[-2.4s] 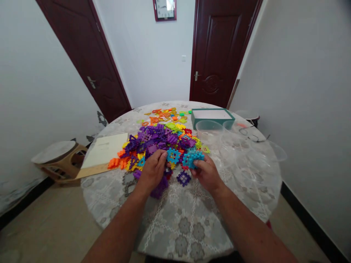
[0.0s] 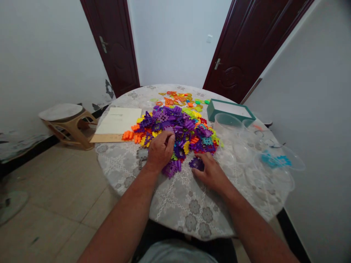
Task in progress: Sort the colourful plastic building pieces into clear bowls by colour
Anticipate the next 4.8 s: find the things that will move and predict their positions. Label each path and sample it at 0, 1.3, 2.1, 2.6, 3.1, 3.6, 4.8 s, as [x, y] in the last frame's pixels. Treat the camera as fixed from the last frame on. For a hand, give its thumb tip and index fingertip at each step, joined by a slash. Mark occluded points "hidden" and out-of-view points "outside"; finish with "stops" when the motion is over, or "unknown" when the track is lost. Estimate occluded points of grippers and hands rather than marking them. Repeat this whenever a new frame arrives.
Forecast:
bunch of purple plastic pieces: [196, 164] [187, 167] [190, 168] [192, 167] [227, 112] hidden hidden
left hand: [173, 136]/[175, 137] [176, 172]/[179, 163] [181, 171]/[181, 166] [183, 174]/[189, 162] [169, 165]/[175, 161] [163, 160]/[169, 158] [170, 162]/[173, 157]
right hand: [195, 169]/[194, 156] [192, 171]/[187, 160] [192, 170]/[187, 166] [190, 170]/[185, 163] [226, 115]/[223, 110] [228, 109]/[225, 106] [194, 152]/[191, 149]

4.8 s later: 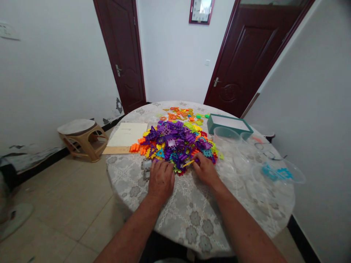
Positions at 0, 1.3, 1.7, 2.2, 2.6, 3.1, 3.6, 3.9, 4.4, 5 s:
yellow toothed plate: [189, 163] [188, 156] [189, 156] [188, 157] [192, 161] [188, 159] [186, 158] [189, 160] [186, 159] [184, 165]
lime green toothed piece: [177, 169] [178, 158] [180, 158] [178, 157] [179, 158] [182, 158] [182, 161] [185, 162] [185, 162] [194, 156]
left hand: [172, 172]/[175, 168] [175, 160]/[175, 158] [179, 160]/[176, 155] [175, 157]/[175, 153] [175, 159]/[175, 155] [179, 161]/[179, 157] [180, 161]/[180, 155] [184, 162]/[182, 158] [186, 165]/[180, 162] [183, 163]/[180, 162]
right hand: [194, 163]/[192, 161] [197, 160]/[193, 158] [197, 160]/[193, 158] [195, 159]/[191, 157] [197, 160]/[192, 157] [194, 159]/[191, 153] [191, 159]/[189, 153] [190, 159]/[189, 155] [186, 161]/[187, 156] [195, 156]/[197, 157]

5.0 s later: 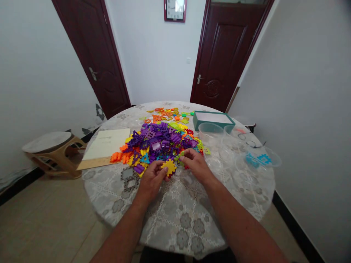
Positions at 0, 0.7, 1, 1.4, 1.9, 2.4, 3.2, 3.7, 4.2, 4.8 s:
yellow toothed plate: [169, 167] [168, 164] [171, 166] [171, 165] [183, 176] [213, 130] [210, 137] stops
lime green toothed piece: [179, 157] [239, 129] hidden hidden hidden hidden [230, 142] stops
cluster of purple plastic pieces: hidden hidden hidden hidden hidden hidden hidden hidden [171, 176] [178, 165]
grey square frame pieces: [129, 179] [129, 179] [129, 179] [129, 179] [129, 179] [129, 179] [130, 179] hidden hidden [154, 182]
left hand: [168, 166]/[166, 165] [166, 167]/[165, 165] [167, 167]/[167, 160] [167, 167]/[166, 160] [175, 177]/[178, 174] [161, 169]/[163, 165] [135, 185]/[131, 174] [153, 184]/[153, 175] [165, 183]/[165, 173] [157, 189]/[152, 177]
right hand: [180, 157]/[182, 157] [243, 130]/[241, 127] [242, 127]/[239, 126] [242, 125]/[238, 124] [185, 175]/[182, 176] [217, 128]/[215, 127] [193, 152]/[189, 150] [168, 184]/[162, 173] [174, 176]/[171, 175] [180, 166]/[177, 165]

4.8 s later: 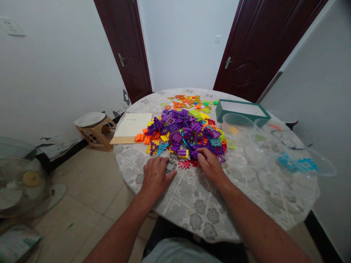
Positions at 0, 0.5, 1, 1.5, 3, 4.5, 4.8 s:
cluster of purple plastic pieces: [195, 153] [198, 151] [200, 150] [202, 149] [203, 148] [205, 149] [233, 117]
grey square frame pieces: [171, 165] [170, 157] hidden hidden hidden hidden hidden
left hand: [173, 171]/[169, 160] [166, 153]/[171, 156] [170, 154]/[168, 149] [184, 154]/[186, 149] [194, 157]/[194, 153] [199, 154]/[198, 144] [189, 144]/[191, 142]
right hand: [198, 155]/[195, 154] [198, 153]/[195, 151] [204, 153]/[199, 149] [202, 153]/[199, 148] [207, 151]/[203, 147] [206, 151]/[208, 145] [229, 121]/[232, 115]

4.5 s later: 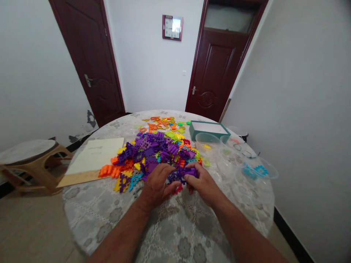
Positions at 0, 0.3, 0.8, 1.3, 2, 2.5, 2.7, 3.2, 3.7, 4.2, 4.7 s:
cluster of purple plastic pieces: [184, 174] [204, 138] [202, 127] hidden hidden hidden hidden hidden hidden hidden hidden
purple triangular piece: hidden hidden hidden hidden [174, 182] [171, 183] [170, 183] [184, 172] [202, 123] hidden hidden
yellow ridged block: hidden hidden hidden hidden [157, 186] [157, 186] [157, 186] [157, 186] [157, 186] [157, 186] [169, 185]
left hand: [178, 181]/[176, 170] [167, 171]/[169, 168] [166, 171]/[168, 170] [163, 169]/[166, 168] [149, 162]/[153, 161] [152, 163]/[155, 162] [151, 163]/[155, 162] [151, 163]/[155, 162] [150, 163]/[153, 162] stops
right hand: [185, 176]/[186, 169] [201, 142]/[203, 137] [199, 123]/[204, 122] [188, 143]/[186, 140] [179, 181]/[176, 181] [168, 190]/[167, 184] [171, 189]/[169, 185] [183, 174]/[186, 178] [203, 124]/[204, 121] [164, 172]/[161, 168] [171, 191]/[166, 182]

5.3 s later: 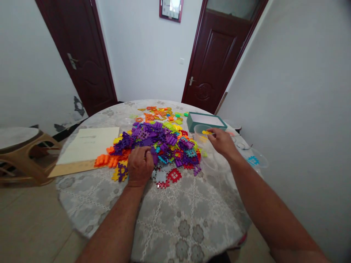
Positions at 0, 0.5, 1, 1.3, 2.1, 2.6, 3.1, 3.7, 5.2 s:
grey toothed plate: [161, 176] [161, 176] [161, 176] [161, 176] [163, 172] [174, 166] [168, 177] [175, 170] [178, 166]
grey square frame pieces: hidden hidden hidden hidden hidden [163, 175] [156, 183] [148, 179] [174, 168]
left hand: [148, 152]/[152, 150] [148, 152]/[152, 151] [151, 154]/[155, 153] [161, 162]/[164, 161] [165, 185]/[164, 185] [157, 177]/[157, 176] [158, 184]/[158, 186] [146, 192]/[146, 189] [175, 180]/[173, 167]
right hand: [209, 136]/[206, 132] [198, 145]/[194, 142] [175, 182]/[175, 176] [177, 181]/[177, 178] [173, 177]/[172, 174] [180, 164]/[179, 169] [172, 179]/[171, 175] [179, 169]/[176, 164] [180, 172]/[177, 166]

